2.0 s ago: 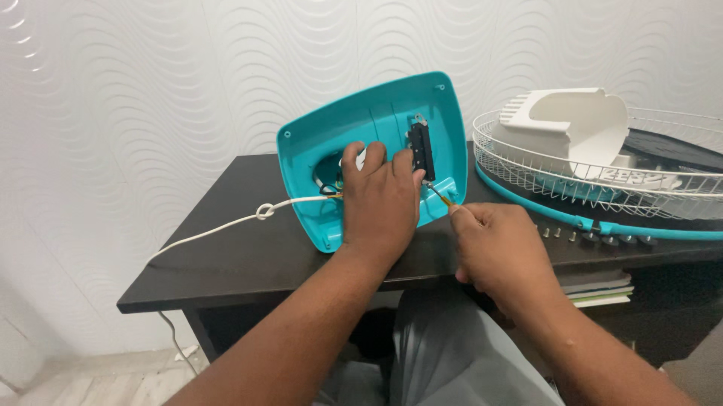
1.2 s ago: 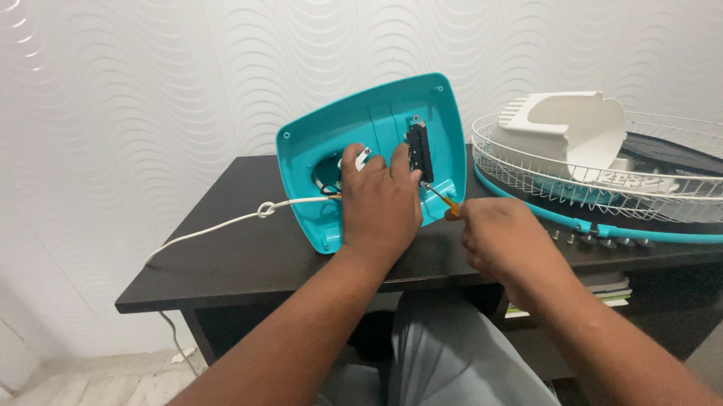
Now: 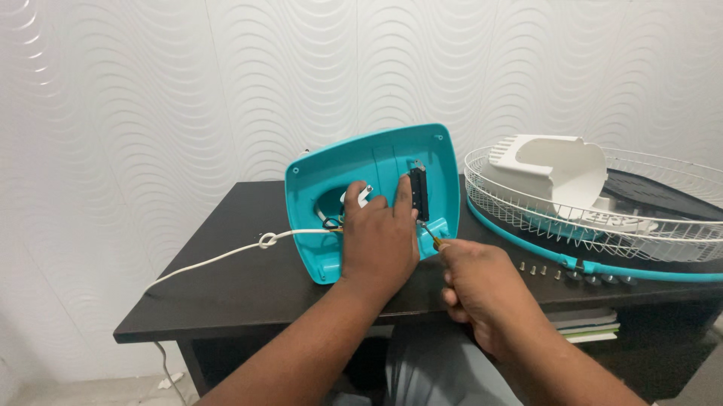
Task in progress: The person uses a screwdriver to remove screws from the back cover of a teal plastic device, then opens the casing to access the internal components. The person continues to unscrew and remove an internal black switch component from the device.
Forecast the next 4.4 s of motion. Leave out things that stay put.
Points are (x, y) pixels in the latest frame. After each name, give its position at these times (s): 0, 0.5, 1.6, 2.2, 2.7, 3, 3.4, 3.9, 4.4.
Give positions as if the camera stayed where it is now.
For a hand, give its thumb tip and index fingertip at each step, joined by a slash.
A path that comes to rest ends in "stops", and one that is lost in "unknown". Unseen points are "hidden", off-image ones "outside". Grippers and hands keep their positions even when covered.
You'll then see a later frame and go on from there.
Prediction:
yellow-handled screwdriver: (438, 242) (440, 241) (454, 241) (455, 247) (460, 248) (454, 242) (460, 244) (460, 242) (455, 245)
right hand: (441, 245)/(434, 254) (445, 252)/(441, 238) (445, 241)/(451, 234) (449, 243)/(449, 248) (446, 241)/(450, 243) (446, 243)/(452, 235) (448, 240)/(458, 246) (444, 238)/(455, 237) (441, 245)/(451, 238)

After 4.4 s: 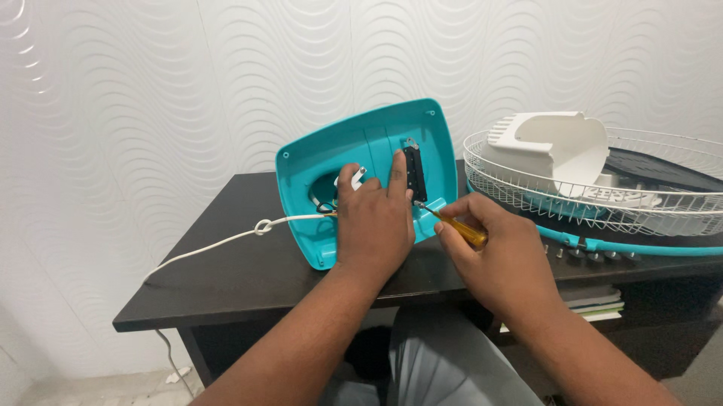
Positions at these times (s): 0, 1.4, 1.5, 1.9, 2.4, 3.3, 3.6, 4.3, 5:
right hand: (441, 224)/(450, 217) (444, 225)/(450, 216) (442, 228)/(446, 212) (447, 212)/(458, 218) (425, 216)/(449, 216) (445, 218)/(455, 218) (449, 212)/(459, 219) (445, 218)/(456, 216) (445, 223)/(452, 213)

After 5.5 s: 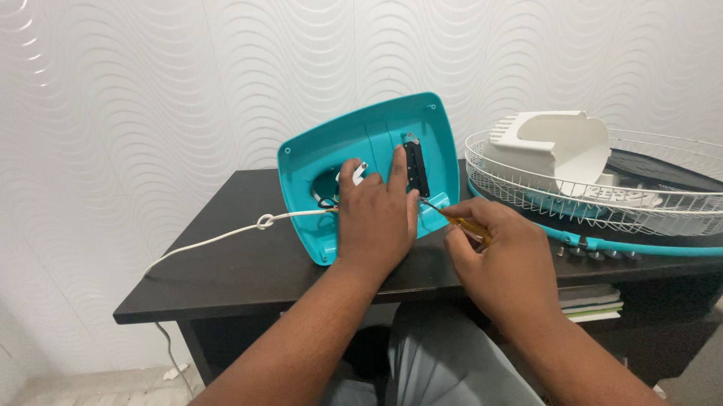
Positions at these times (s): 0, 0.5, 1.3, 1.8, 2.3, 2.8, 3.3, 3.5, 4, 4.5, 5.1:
yellow-handled screwdriver: (458, 221) (473, 182) (447, 181) stops
right hand: (450, 228)/(451, 211) (443, 205)/(447, 193) (424, 206)/(432, 205) stops

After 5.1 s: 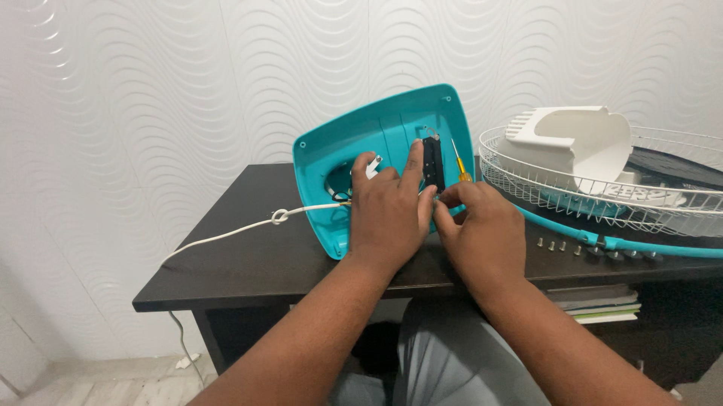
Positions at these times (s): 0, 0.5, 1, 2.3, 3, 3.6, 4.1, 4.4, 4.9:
yellow-handled screwdriver: (464, 174) (483, 169) (560, 194) (590, 227) (594, 227) (489, 188) (470, 197) (470, 200) (466, 206)
black push-button switch: (434, 165) (431, 165) (431, 167) (435, 169) (435, 170) (435, 171) (441, 187) (440, 193) (434, 208)
small silver screw: (437, 198) (455, 202) (525, 220) (561, 252) stops
left hand: (434, 192)/(415, 142) (431, 192)/(414, 144) (429, 194)/(414, 145) (430, 194)/(416, 145) (429, 194)/(415, 146) (429, 195)/(419, 146) (425, 198)/(429, 181) (431, 193)/(427, 187) (366, 197)/(359, 158)
right hand: (436, 204)/(448, 204) (451, 203)/(460, 201) (530, 229)/(534, 220) (571, 263)/(573, 257) (569, 261)/(577, 252) (459, 217)/(466, 200) (436, 212)/(444, 189) (432, 212)/(447, 192) (424, 219)/(446, 185)

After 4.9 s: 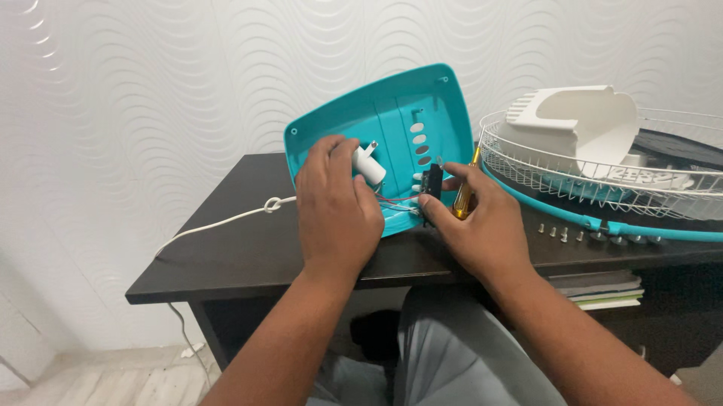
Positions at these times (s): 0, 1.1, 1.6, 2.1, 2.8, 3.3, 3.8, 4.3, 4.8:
yellow-handled screwdriver: (467, 189) (459, 191) (467, 193) (467, 189) (465, 196) (488, 190) (429, 165) (427, 164) (424, 163)
black push-button switch: (433, 192) (420, 202) (421, 210) (413, 216) (413, 220) (405, 234) stops
left hand: (363, 183)/(353, 142) (390, 185)/(358, 137) (379, 181)/(357, 140) (366, 202)/(354, 140) (353, 192)/(360, 176) (388, 186)/(348, 144) stops
right hand: (423, 205)/(446, 168) (427, 206)/(438, 184) (440, 204)/(444, 196) (432, 213)/(447, 210) (434, 215)/(442, 196) (457, 205)/(470, 165) (406, 169)/(410, 151) (412, 147)/(406, 155) (410, 147)/(405, 156)

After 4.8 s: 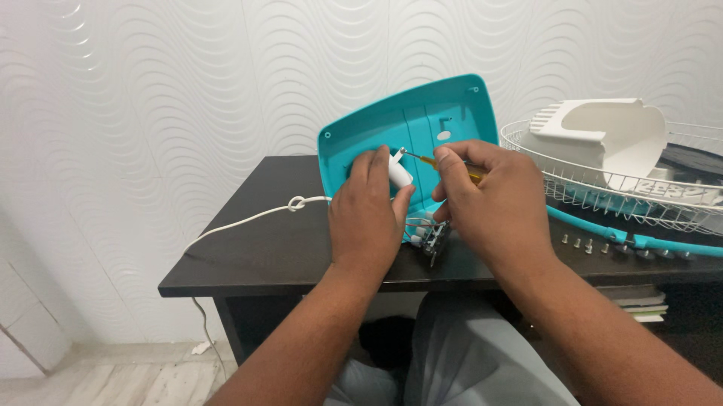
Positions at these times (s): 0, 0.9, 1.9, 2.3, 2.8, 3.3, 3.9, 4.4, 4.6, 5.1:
yellow-handled screwdriver: (452, 169) (445, 162) (442, 158) (439, 159) (439, 170) (448, 161) stops
right hand: (440, 153)/(433, 161) (421, 160)/(434, 157) (427, 165)/(441, 154) (425, 149)/(434, 173) (422, 171)/(415, 158) (431, 152)/(434, 161) (435, 146)/(435, 169) (430, 152)/(435, 156) (429, 161)/(433, 150) (430, 161)/(435, 150)

